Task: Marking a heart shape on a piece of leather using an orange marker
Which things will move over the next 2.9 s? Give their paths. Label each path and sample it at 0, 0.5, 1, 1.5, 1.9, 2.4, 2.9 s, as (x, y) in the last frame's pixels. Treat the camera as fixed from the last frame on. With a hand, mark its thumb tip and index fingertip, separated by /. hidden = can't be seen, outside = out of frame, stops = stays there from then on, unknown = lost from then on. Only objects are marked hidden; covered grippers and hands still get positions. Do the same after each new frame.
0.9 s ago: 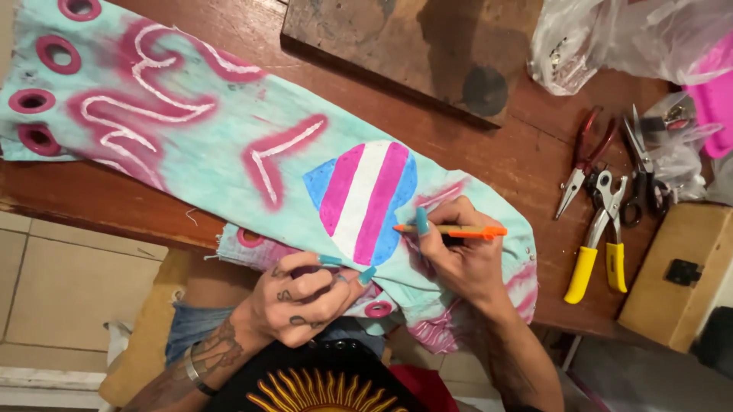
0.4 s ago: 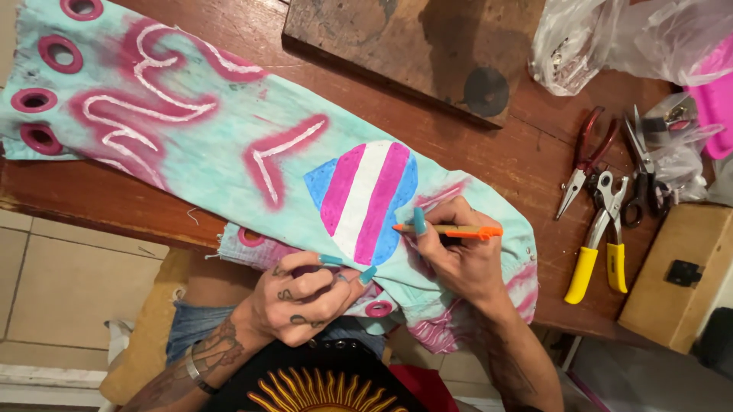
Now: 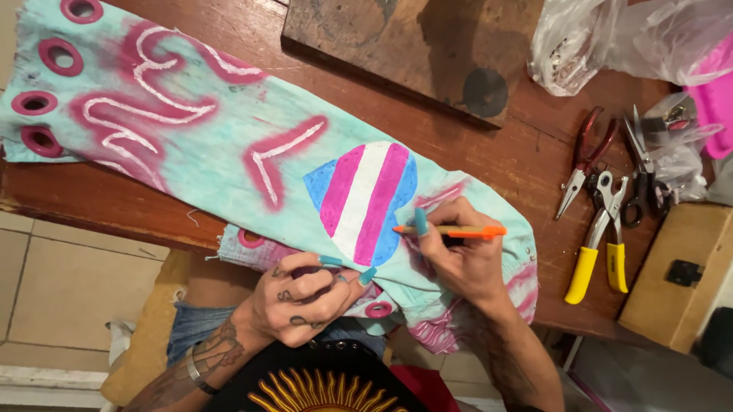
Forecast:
orange marker: (451, 231) (473, 233) (648, 227) (536, 153) (505, 122) stops
left hand: (366, 288)/(358, 286) (367, 288)/(354, 286) (342, 293)/(302, 308) outside outside outside (164, 228)/(146, 179)
right hand: (421, 220)/(429, 230) (441, 219)/(448, 231) (632, 210)/(632, 192) (521, 168)/(551, 183) (562, 158)/(584, 159) (554, 225)/(571, 210) (522, 246)/(549, 229)

